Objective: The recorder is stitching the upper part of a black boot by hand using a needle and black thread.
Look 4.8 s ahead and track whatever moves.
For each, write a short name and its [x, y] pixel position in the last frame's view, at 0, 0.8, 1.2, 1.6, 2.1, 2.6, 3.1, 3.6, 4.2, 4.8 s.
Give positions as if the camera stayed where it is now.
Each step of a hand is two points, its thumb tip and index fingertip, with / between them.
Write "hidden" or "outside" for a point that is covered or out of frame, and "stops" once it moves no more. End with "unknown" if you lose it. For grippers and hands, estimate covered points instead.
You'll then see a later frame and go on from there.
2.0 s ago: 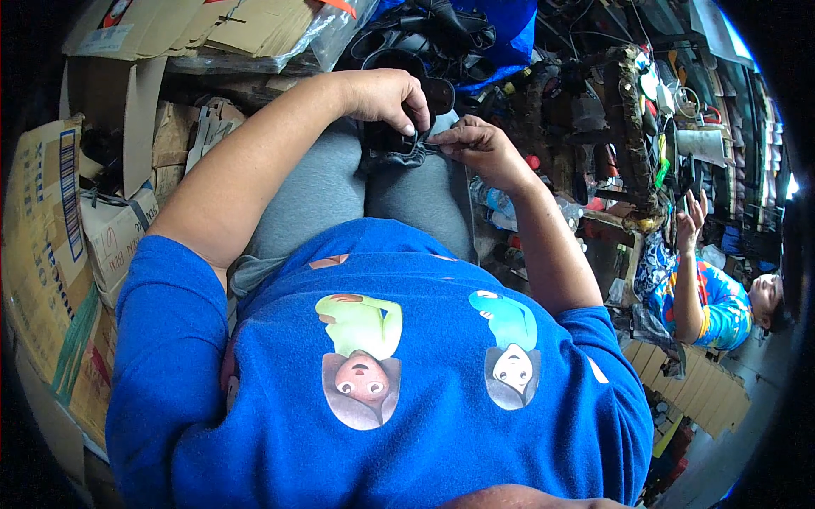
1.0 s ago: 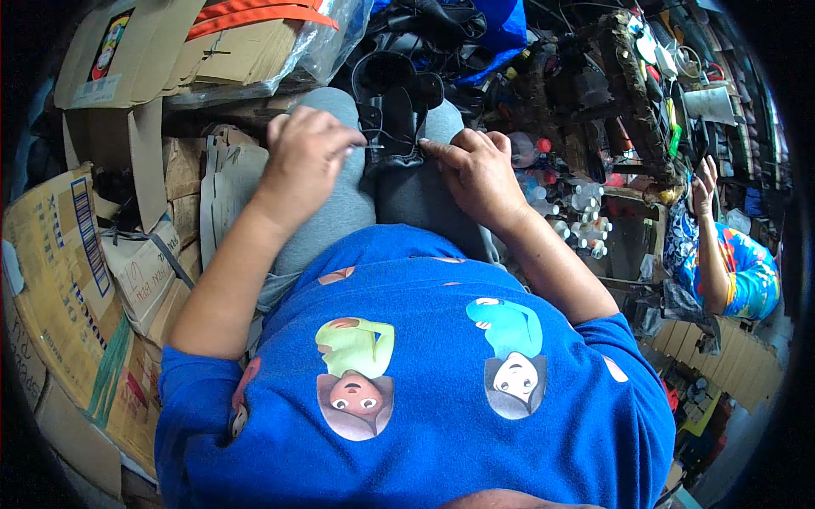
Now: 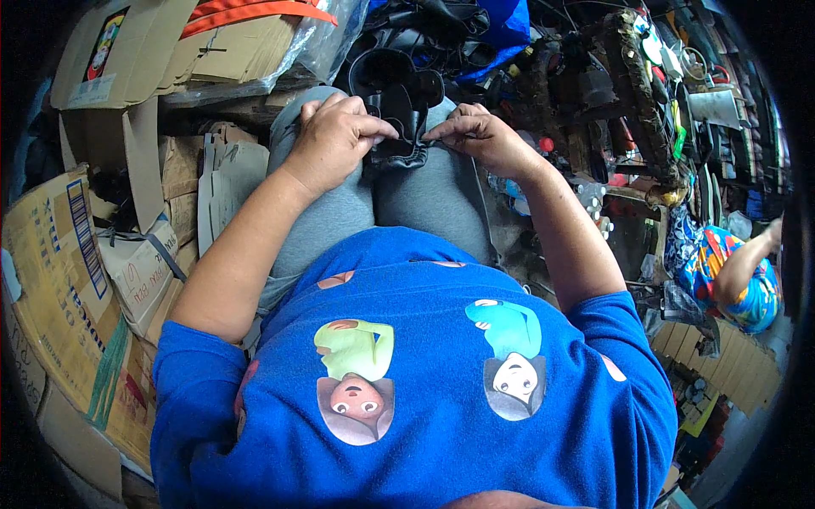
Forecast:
sewing needle: [420, 140] [420, 139] [423, 138] [415, 149] [448, 155] hidden hidden hidden hidden hidden
sewing needle: [401, 139] hidden hidden hidden hidden hidden hidden hidden hidden [319, 144]
black thread: [399, 129] hidden hidden hidden [435, 150] [438, 131] hidden hidden hidden [425, 132]
left hand: [373, 140]/[392, 135] [390, 141]/[399, 136] [396, 147]/[392, 135] [392, 154]/[389, 145] [383, 144]/[388, 138] [384, 145]/[386, 146] [382, 147]/[386, 142] [382, 142]/[387, 143] [379, 147]/[383, 143] [295, 144]/[300, 131]
right hand: [448, 146]/[429, 138] [447, 151]/[425, 139] [435, 147]/[424, 133] [421, 153]/[427, 149] [452, 157]/[458, 155] [465, 110]/[464, 99] [444, 151]/[438, 143] [450, 151]/[439, 140] [440, 140]/[436, 134] [491, 71]/[478, 74]

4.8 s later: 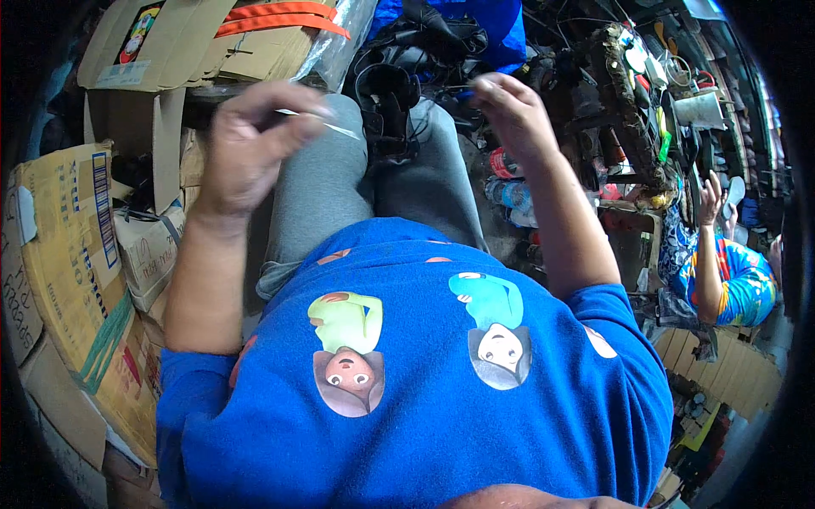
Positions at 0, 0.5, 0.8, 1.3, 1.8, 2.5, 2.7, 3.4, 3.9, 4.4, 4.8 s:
sewing needle: hidden hidden [449, 130] [425, 140] [417, 146] [412, 147] [454, 137] hidden hidden hidden hidden
sewing needle: [334, 127] [208, 180] hidden hidden hidden hidden hidden hidden hidden hidden hidden
black thread: [420, 125] [395, 141] [431, 134] [419, 135] [413, 134] [404, 132] [406, 143] [387, 145] [431, 140] [438, 160] hidden
left hand: [315, 125]/[319, 117] [204, 183]/[202, 177] [384, 134]/[392, 106] [407, 142]/[405, 126] [399, 151]/[413, 144] [392, 123]/[401, 94] [351, 174]/[363, 142] [262, 93]/[270, 126] [367, 118]/[359, 84] [423, 139]/[418, 115] [416, 149]/[412, 135]
right hand: [482, 81]/[470, 85] [550, 177]/[541, 166] [465, 135]/[457, 127] [439, 138]/[430, 133] [436, 154]/[424, 146] [432, 155]/[422, 145] [464, 141]/[457, 147] [456, 163]/[476, 167] [522, 133]/[507, 127] [445, 140]/[446, 145] [428, 177]/[439, 172]

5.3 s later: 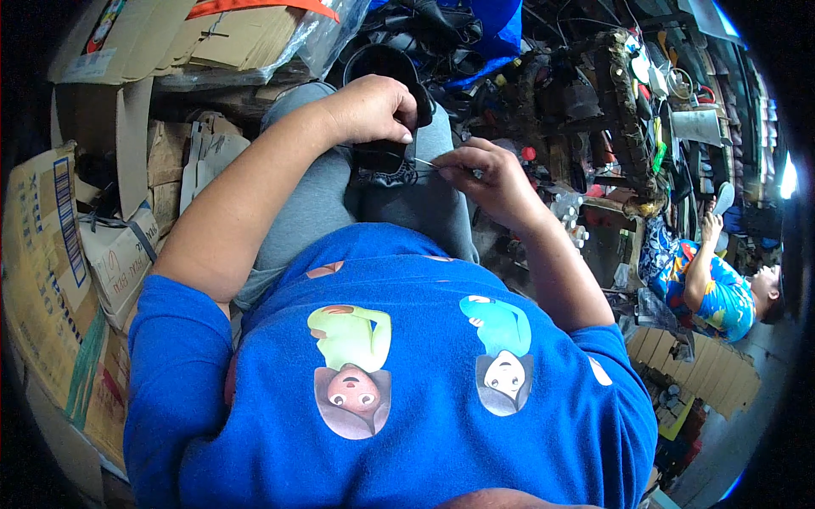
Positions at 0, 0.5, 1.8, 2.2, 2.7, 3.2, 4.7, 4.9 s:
sewing needle: [423, 162] [417, 156] [403, 151] [406, 148] [405, 150] [403, 148] hidden hidden
sewing needle: hidden hidden [368, 144] [389, 147] [390, 150] hidden hidden hidden
black thread: hidden hidden [385, 146] [390, 141] [389, 141] [294, 105] [432, 157] [443, 163]
left hand: [404, 143]/[402, 129] [400, 137]/[411, 127] [342, 149]/[352, 141] [363, 150]/[378, 143] [366, 152]/[379, 148] [376, 148]/[387, 146] [372, 143]/[379, 143] [391, 147]/[382, 141]
right hand: [450, 177]/[439, 163] [440, 167]/[426, 153] [431, 174]/[410, 156] [435, 153]/[414, 146] [436, 157]/[413, 149] [429, 158]/[407, 148] [483, 180]/[489, 181] [481, 183]/[481, 181]

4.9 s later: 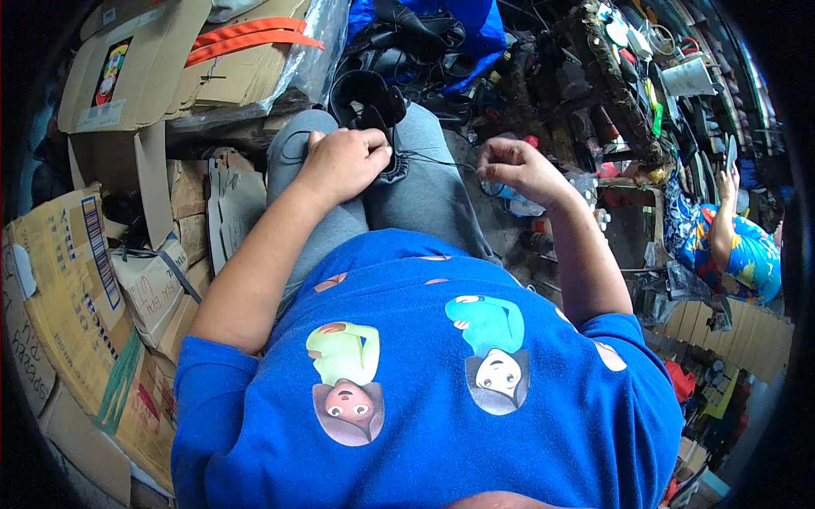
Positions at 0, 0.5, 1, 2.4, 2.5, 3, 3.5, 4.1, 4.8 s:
sewing needle: hidden hidden hidden [400, 124] [395, 153] [415, 140] [431, 130] [406, 150] [400, 155]
black thread: [439, 162] [425, 165] [432, 149] [329, 133] [331, 136] [374, 149] [424, 148] [335, 177] [337, 178]
left hand: [390, 155]/[382, 151] [408, 164]/[380, 160] [409, 164]/[377, 161] [389, 180]/[392, 182] [359, 200]/[360, 199] [237, 174]/[231, 166] [400, 139]/[390, 101] [390, 156]/[384, 144] [384, 163]/[398, 152]
right hand: [481, 176]/[481, 174] [440, 188]/[445, 176] [456, 137]/[457, 130] [419, 92]/[404, 102] [404, 171]/[412, 174] [539, 158]/[533, 152] [445, 133]/[439, 126] [422, 147]/[413, 141] [423, 160]/[406, 154]

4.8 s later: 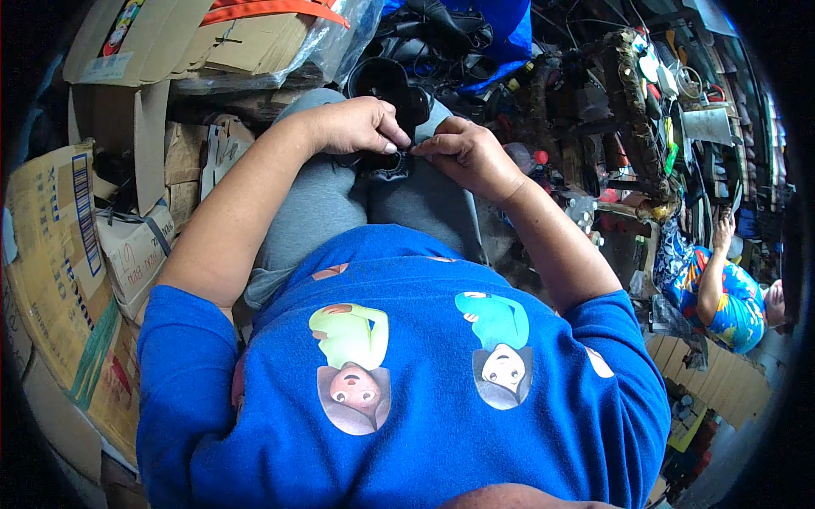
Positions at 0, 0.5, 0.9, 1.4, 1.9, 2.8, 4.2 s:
black boot: [395, 108] [396, 116] [383, 116] [383, 116] [383, 121] [392, 121] [394, 119]
sewing needle: [410, 151] hidden hidden hidden hidden [431, 180] [418, 152]
black thread: [341, 165] [400, 134] [376, 146] [365, 150] [439, 155] [433, 110] hidden
left hand: [392, 157]/[408, 147] [393, 134]/[402, 113] [223, 152]/[218, 139] [197, 161]/[199, 148] [403, 134]/[386, 105] [419, 147]/[413, 128] [406, 148]/[409, 139]
right hand: [433, 160]/[417, 151] [423, 156]/[413, 150] [563, 135]/[541, 129] [489, 157]/[477, 146] [526, 154]/[508, 153] [439, 185]/[462, 198] [439, 159]/[425, 147]

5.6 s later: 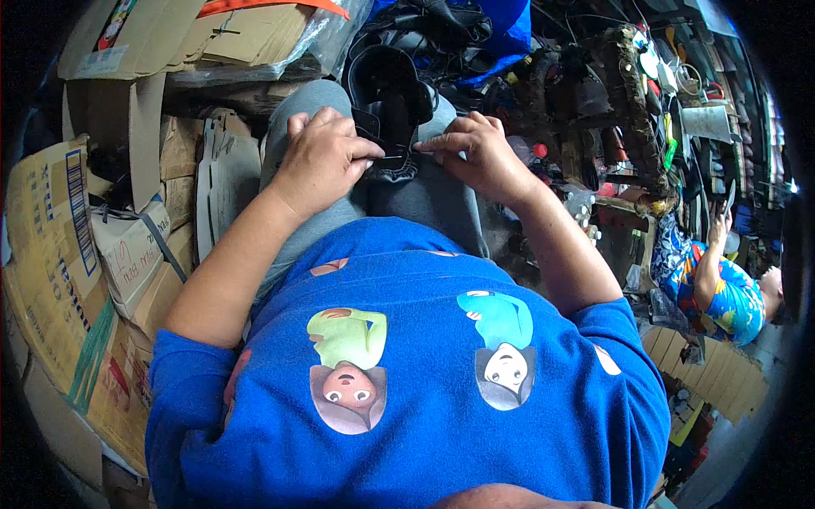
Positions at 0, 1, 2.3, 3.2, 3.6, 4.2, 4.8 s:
sewing needle: [413, 149] [412, 145] [415, 142] [409, 141] [409, 141] [433, 150] hidden
black thread: [397, 154] [394, 133] [405, 133] [403, 136] [402, 134] [423, 150] [432, 131]
left hand: [362, 163]/[378, 154] [367, 149]/[381, 142] [375, 153]/[377, 143] [389, 151]/[385, 138] [389, 143]/[385, 138] stops
right hand: [440, 160]/[419, 151] [439, 153]/[419, 145] [434, 152]/[417, 136] [419, 152]/[411, 138] [414, 147]/[413, 144] [442, 157]/[443, 145] [457, 118]/[463, 113]

